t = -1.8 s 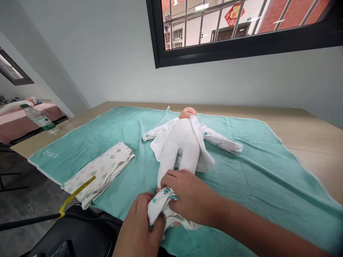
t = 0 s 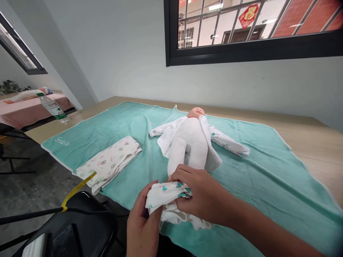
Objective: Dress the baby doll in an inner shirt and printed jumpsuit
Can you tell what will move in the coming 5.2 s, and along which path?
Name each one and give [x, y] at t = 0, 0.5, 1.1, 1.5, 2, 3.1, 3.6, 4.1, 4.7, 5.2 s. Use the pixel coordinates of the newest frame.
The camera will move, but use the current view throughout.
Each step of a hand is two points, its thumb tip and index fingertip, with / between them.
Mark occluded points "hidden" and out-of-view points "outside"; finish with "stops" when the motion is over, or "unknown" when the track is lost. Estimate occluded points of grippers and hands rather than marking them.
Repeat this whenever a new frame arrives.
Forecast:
white printed baby pants: [170, 201] [173, 190] [176, 186] [181, 183] [186, 190] [183, 177] [183, 175] [187, 167] [188, 166] [190, 163]
left hand: [162, 196]/[156, 184] [166, 184]/[166, 176] [169, 183]/[165, 168] [169, 177]/[171, 162] [171, 164]/[173, 165] [177, 146]/[173, 149] [181, 142]/[180, 145] [183, 135]/[181, 138] [184, 130]/[184, 133] [185, 127]/[180, 130]
right hand: [182, 198]/[174, 190] [180, 190]/[171, 175] [190, 191]/[172, 175] [187, 182]/[177, 173] [205, 192]/[199, 188] [202, 161]/[202, 160] [202, 158]/[197, 156] [211, 140]/[210, 144] [208, 138]/[206, 139] [207, 131]/[212, 135]

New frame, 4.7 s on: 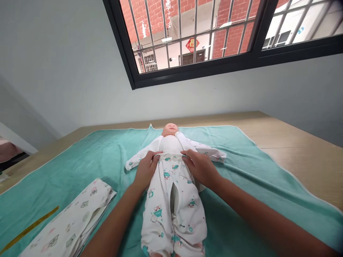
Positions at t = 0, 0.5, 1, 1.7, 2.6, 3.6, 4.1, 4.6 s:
white printed baby pants: [171, 198] [174, 191] [175, 192] [174, 196] [176, 197] [184, 191] [182, 193] [177, 196]
left hand: [158, 155]/[159, 157] [160, 150]/[156, 154] [161, 150]/[156, 157] [158, 154]/[153, 164] unknown
right hand: [184, 157]/[183, 158] [182, 148]/[188, 151] [178, 146]/[179, 148] [182, 155]/[190, 161] [192, 168]/[193, 165] [193, 163]/[186, 159] [191, 162]/[185, 157] [184, 161]/[182, 158]

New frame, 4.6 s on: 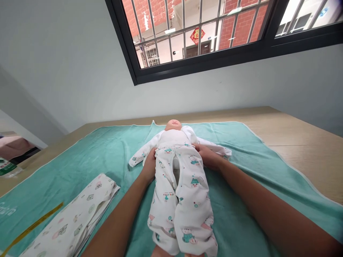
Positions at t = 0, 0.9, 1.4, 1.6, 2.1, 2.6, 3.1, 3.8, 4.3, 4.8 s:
white printed baby pants: [180, 193] [181, 190] [182, 192] [180, 188] [180, 182] [180, 179] [180, 178] [182, 178] [180, 172] [178, 172]
baby doll in white shirt: [175, 144] [176, 142] [176, 142] [176, 142] [176, 142] [176, 142] [176, 142] [176, 142] [178, 138] [177, 138]
left hand: [166, 154]/[164, 152] [160, 152]/[159, 147] [165, 146]/[165, 148] [165, 138]/[163, 140] [167, 135]/[165, 137] [173, 137]/[171, 139] [168, 137]/[166, 140] [163, 159]/[167, 157] [166, 148]/[165, 147] [164, 147]/[165, 148]
right hand: [187, 158]/[185, 155] [190, 152]/[193, 149] [190, 146]/[190, 145] [187, 147]/[188, 146] [183, 141]/[190, 144] [185, 133]/[188, 138] [186, 136]/[190, 139] [192, 153]/[187, 149] [186, 145]/[184, 145] [189, 146]/[189, 146]

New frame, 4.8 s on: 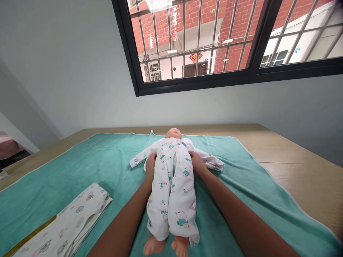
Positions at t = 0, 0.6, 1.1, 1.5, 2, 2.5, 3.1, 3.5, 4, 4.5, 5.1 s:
white printed baby pants: [173, 184] [174, 184] [180, 187] [179, 188] [179, 191] [178, 191] [177, 195] [178, 190] [176, 195] [176, 197] [179, 191]
left hand: [160, 158]/[161, 158] [160, 159]/[163, 155] [161, 155]/[163, 157] [162, 155]/[161, 156] [160, 155]/[160, 156] [158, 150]/[158, 149] [156, 233]/[163, 231] [156, 232]/[163, 225] outside unknown
right hand: [184, 158]/[184, 158] [186, 157]/[186, 157] [192, 151]/[190, 151] [175, 150]/[171, 147] [160, 170]/[159, 166] [158, 172]/[158, 174] [179, 186]/[186, 187] [208, 251]/[204, 255] [206, 231]/[210, 237] [208, 232]/[210, 241] outside

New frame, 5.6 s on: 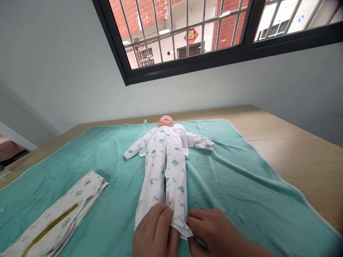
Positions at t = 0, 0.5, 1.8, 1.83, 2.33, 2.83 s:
white printed baby pants: [165, 175] [165, 177] [166, 165] stops
left hand: [165, 220]/[172, 212] [146, 222]/[159, 221] [156, 133]/[157, 133] [157, 132]/[157, 133] [153, 134]/[154, 135] [150, 145]/[151, 142]
right hand: [197, 235]/[195, 240] [202, 248]/outside [169, 128]/[171, 130] [169, 128]/[171, 129] [179, 134]/[179, 136] [181, 146]/[176, 144]

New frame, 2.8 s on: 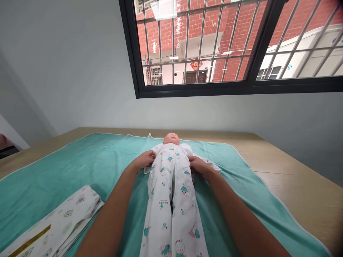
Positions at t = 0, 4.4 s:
right hand: [187, 168]/[181, 166] [183, 159]/[183, 160]

